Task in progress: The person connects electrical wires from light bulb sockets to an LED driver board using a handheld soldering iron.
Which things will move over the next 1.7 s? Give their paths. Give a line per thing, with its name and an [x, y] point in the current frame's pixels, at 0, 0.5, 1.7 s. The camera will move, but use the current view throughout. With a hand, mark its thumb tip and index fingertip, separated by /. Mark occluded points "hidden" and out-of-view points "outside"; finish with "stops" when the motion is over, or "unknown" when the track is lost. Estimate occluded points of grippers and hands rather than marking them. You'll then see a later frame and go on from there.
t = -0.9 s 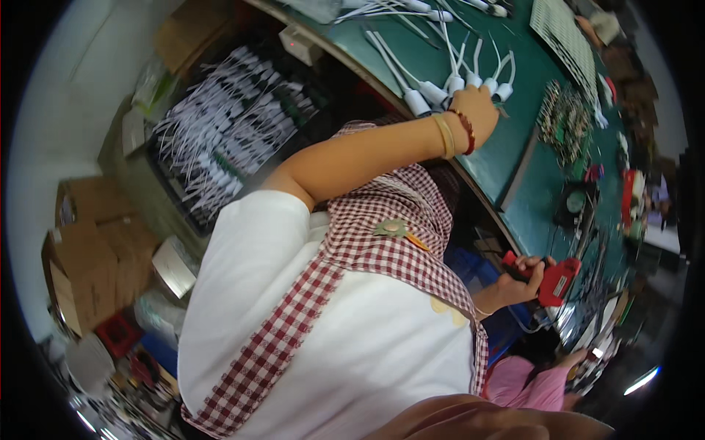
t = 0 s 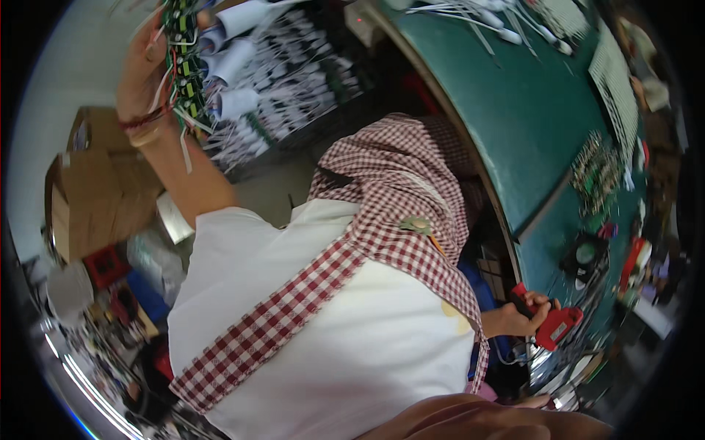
green driver board strip with white bulb sockets: [204, 60] [253, 107] [397, 101]
red soldering gun: [553, 323] [571, 326] [543, 340]
left hand: [182, 26]/[197, 3] [274, 107]/[254, 104] [513, 163]/[537, 135]
right hand: [550, 304]/[558, 298] [566, 304]/[574, 300] [539, 323]/[550, 318]

